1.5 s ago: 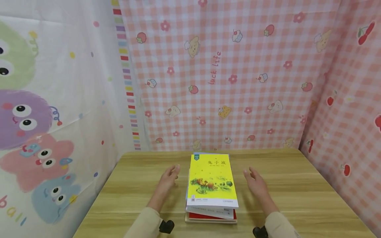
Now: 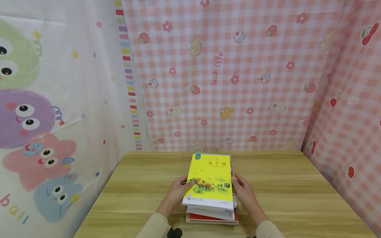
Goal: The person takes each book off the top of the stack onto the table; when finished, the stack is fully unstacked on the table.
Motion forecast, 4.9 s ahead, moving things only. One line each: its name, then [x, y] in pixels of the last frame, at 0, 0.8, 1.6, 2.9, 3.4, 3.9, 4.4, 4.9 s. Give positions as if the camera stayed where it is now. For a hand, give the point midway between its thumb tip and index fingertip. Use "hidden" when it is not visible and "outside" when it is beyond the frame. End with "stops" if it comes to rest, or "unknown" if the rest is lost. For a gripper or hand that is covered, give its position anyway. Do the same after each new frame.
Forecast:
yellow book: [210, 179] [206, 179] [188, 168] [171, 167] stops
left hand: [192, 175] [187, 178] [170, 167] [157, 166] [158, 165] [158, 163] [165, 160] [176, 163]

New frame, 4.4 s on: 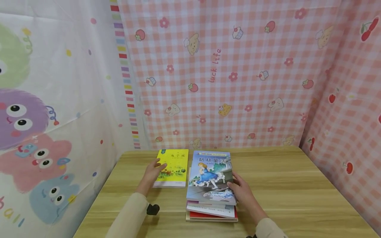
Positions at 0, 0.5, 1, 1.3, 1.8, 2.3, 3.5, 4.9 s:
blue fairy tale book with girl: [211, 175] [211, 175] [211, 175] [211, 175] [211, 176] [211, 174] [203, 165] [136, 166]
light blue book with white strip: hidden hidden hidden hidden hidden hidden [216, 196] [216, 180]
left hand: [163, 159] [175, 162] [188, 172] [190, 175] [192, 178] [193, 175] [183, 168] [121, 170]

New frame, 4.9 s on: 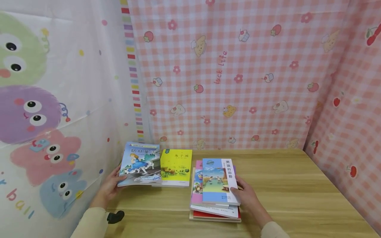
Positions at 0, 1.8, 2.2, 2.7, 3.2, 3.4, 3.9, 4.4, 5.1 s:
light blue book with white strip: [220, 180] [220, 180] [220, 180] [220, 180] [213, 180] [212, 180] [207, 182] [205, 182] [204, 183]

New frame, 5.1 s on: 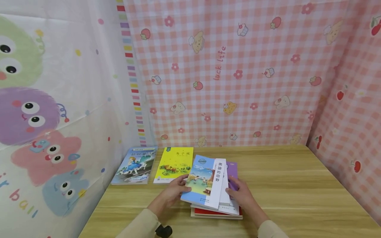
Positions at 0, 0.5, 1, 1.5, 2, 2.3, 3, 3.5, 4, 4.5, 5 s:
light blue book with white strip: [205, 181] [193, 178] [178, 180] [169, 199] [167, 209] [168, 207] [169, 210] [175, 208] stops
pink book with white strip: [224, 188] [224, 188] [224, 188] [224, 188] [224, 188] [224, 188] [224, 188] [224, 188] [224, 188] [224, 188] [219, 177]
left hand: [190, 178] [178, 176] [163, 180] [155, 198] [154, 208] [155, 207] [157, 197] [168, 185] [186, 171] [196, 169] [198, 171]

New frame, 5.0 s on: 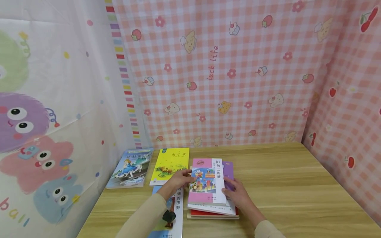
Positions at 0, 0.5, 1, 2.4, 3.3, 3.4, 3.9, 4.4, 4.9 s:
pink book with white strip: [207, 180] [207, 180] [204, 177] [166, 186] [127, 206] [126, 207] [124, 211] stops
left hand: [194, 172] [194, 173] [192, 169] [156, 175] [120, 197] [119, 198] [118, 204] [121, 195] [136, 182]

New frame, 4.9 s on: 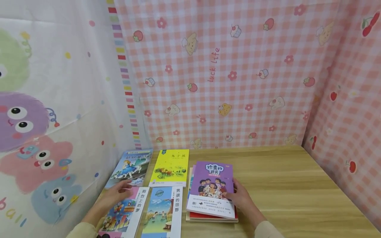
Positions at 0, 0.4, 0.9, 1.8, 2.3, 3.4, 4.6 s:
purple book with white band: [211, 188] [210, 189] [215, 188] [211, 187] [212, 184] [245, 165] [243, 165]
left hand: [135, 183] [159, 173] [187, 177] [193, 184] stops
right hand: [227, 182] [226, 182] [231, 182] [232, 181] [233, 175] [260, 161] [255, 155]

